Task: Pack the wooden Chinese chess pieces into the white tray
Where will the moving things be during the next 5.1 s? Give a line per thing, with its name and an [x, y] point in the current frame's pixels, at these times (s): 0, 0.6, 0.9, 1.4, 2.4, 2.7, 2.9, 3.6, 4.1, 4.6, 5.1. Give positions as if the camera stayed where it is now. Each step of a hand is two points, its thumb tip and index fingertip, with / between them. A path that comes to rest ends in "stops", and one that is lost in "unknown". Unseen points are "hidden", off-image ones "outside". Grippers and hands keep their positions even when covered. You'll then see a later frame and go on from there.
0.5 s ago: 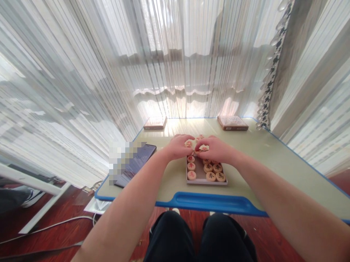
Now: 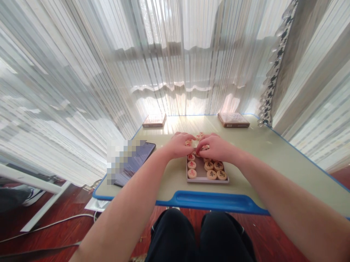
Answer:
round wooden chess piece with red character: hidden hidden hidden hidden [201, 133] [202, 134] [203, 135] [208, 136] [198, 143] [197, 149] [196, 150]
left hand: [192, 150]/[195, 140] [190, 146]/[196, 140] [189, 142]/[196, 139] [186, 138]/[192, 140] [184, 145]/[192, 138] [185, 146]/[194, 137] [185, 145]/[193, 138] [189, 141]/[194, 140] [180, 142]/[189, 135] [181, 143]/[190, 137] [181, 143]/[190, 138]
right hand: [200, 152]/[196, 154] [198, 153]/[200, 156] [198, 153]/[198, 156] [198, 148]/[196, 150] [208, 134]/[205, 135] [206, 135]/[201, 134] [204, 135]/[202, 138] [209, 138]/[208, 138] [200, 147]/[197, 144] [198, 154]/[193, 150] [198, 154]/[193, 150]

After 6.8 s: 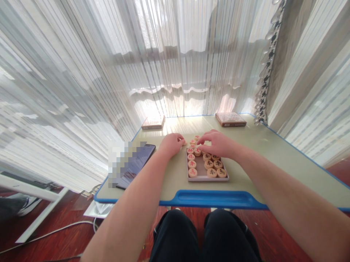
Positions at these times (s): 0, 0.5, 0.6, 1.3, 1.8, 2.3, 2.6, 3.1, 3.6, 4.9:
round wooden chess piece with red character: [183, 143] [183, 143] [183, 142] [194, 140] [197, 137] [198, 140] [197, 153] [198, 157] [197, 158] [198, 162]
left hand: [184, 142]/[184, 142] [185, 144]/[182, 143] [186, 142]/[184, 141] [198, 145]/[195, 134] [196, 139]/[195, 140] [196, 136]/[195, 140] [188, 127]/[188, 136] [190, 130]/[189, 138] [190, 130]/[190, 138] [192, 131]/[191, 140]
right hand: [200, 148]/[197, 148] [200, 146]/[198, 146] [200, 143]/[198, 143] [198, 144]/[194, 142] [200, 141]/[196, 138] [201, 143]/[196, 139] [201, 157]/[197, 151] [202, 160]/[197, 156] [202, 161]/[196, 158] [201, 162]/[206, 165]

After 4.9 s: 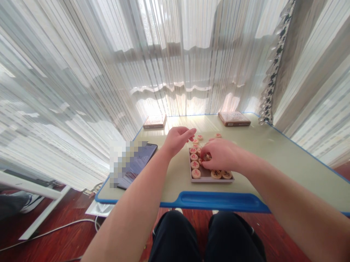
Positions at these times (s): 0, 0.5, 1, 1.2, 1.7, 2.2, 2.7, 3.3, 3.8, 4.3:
round wooden chess piece with red character: [200, 138] [200, 138] [200, 138] [200, 138] [200, 138] [209, 136] [213, 137] stops
left hand: [196, 129]/[194, 139] [196, 130]/[194, 138] [196, 133]/[194, 140] [196, 135]/[195, 141] [193, 133]/[192, 142] [180, 137]/[184, 135] [182, 138]/[185, 136] [182, 138]/[184, 134] [185, 137]/[181, 135] [185, 141]/[186, 136]
right hand: [204, 161]/[210, 164] [206, 159]/[208, 162] [205, 158]/[206, 160] [205, 158]/[206, 161] [206, 135]/[204, 133] [209, 133]/[208, 138] [211, 137]/[209, 135] [213, 137]/[211, 136] [212, 137]/[212, 135] [222, 134]/[217, 130]

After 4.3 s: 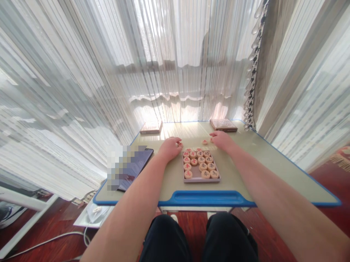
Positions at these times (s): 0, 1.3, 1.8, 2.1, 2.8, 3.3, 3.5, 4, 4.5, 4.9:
round wooden chess piece with red character: [212, 140] [204, 142] [202, 143] [194, 154] [194, 159] stops
round wooden chess piece with red character: [180, 145] [182, 146] [183, 146] [182, 146] [183, 146] [183, 146] [183, 146] [183, 146] [184, 145] [191, 140]
left hand: [180, 146]/[181, 141] [184, 146]/[184, 145] [185, 146]/[184, 145] [185, 145]/[184, 145] [185, 146]/[184, 145] [185, 146]/[184, 145] [185, 146]/[184, 145] [185, 146]/[184, 145] [186, 145]/[185, 143] [193, 143]/[191, 137]
right hand: [213, 139]/[209, 135] [203, 146]/[203, 142] [202, 145]/[204, 142] [197, 156]/[197, 151] [197, 163]/[195, 157] [197, 163]/[195, 159] [197, 163]/[195, 160] [196, 162]/[195, 160] [198, 151]/[196, 151] [196, 145]/[193, 140]

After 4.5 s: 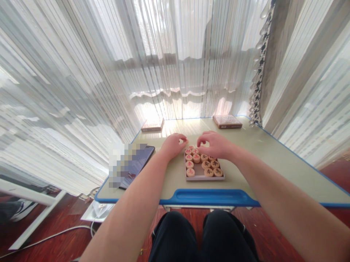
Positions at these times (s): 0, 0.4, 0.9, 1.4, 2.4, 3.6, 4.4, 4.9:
round wooden chess piece with red character: [185, 143] [192, 138] [195, 138] [193, 139] [195, 141] [197, 166] stops
left hand: [187, 142]/[187, 141] [195, 141]/[192, 135] [194, 139]/[193, 135] [192, 138]/[192, 140] [195, 139]/[195, 141] [190, 136]/[192, 135] [194, 140]/[194, 141] [193, 140]/[192, 143]
right hand: [200, 148]/[198, 149] [198, 142]/[195, 137] [195, 143]/[195, 139] [195, 142]/[194, 139] [198, 144]/[194, 140] [202, 168]/[207, 167] [202, 170]/[204, 169] [202, 168]/[205, 169]

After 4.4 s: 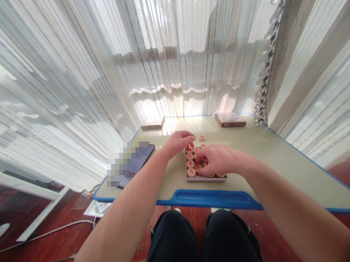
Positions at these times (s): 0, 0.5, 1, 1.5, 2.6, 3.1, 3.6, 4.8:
round wooden chess piece with red character: [202, 138] [202, 138] [202, 138] [202, 138] [202, 138] [202, 138] [204, 140] [197, 160]
left hand: [196, 139]/[196, 140] [195, 138]/[193, 142] [193, 136]/[193, 140] [193, 137]/[193, 142] [192, 139]/[191, 144] [191, 139]/[191, 143] [187, 142]/[191, 142] [186, 135]/[187, 142]
right hand: [203, 171]/[206, 169] [203, 168]/[206, 169] [202, 166]/[207, 168] [202, 168]/[208, 170] [202, 166]/[204, 168] [204, 144]/[208, 146] [205, 139]/[205, 140] [201, 165]/[198, 163]

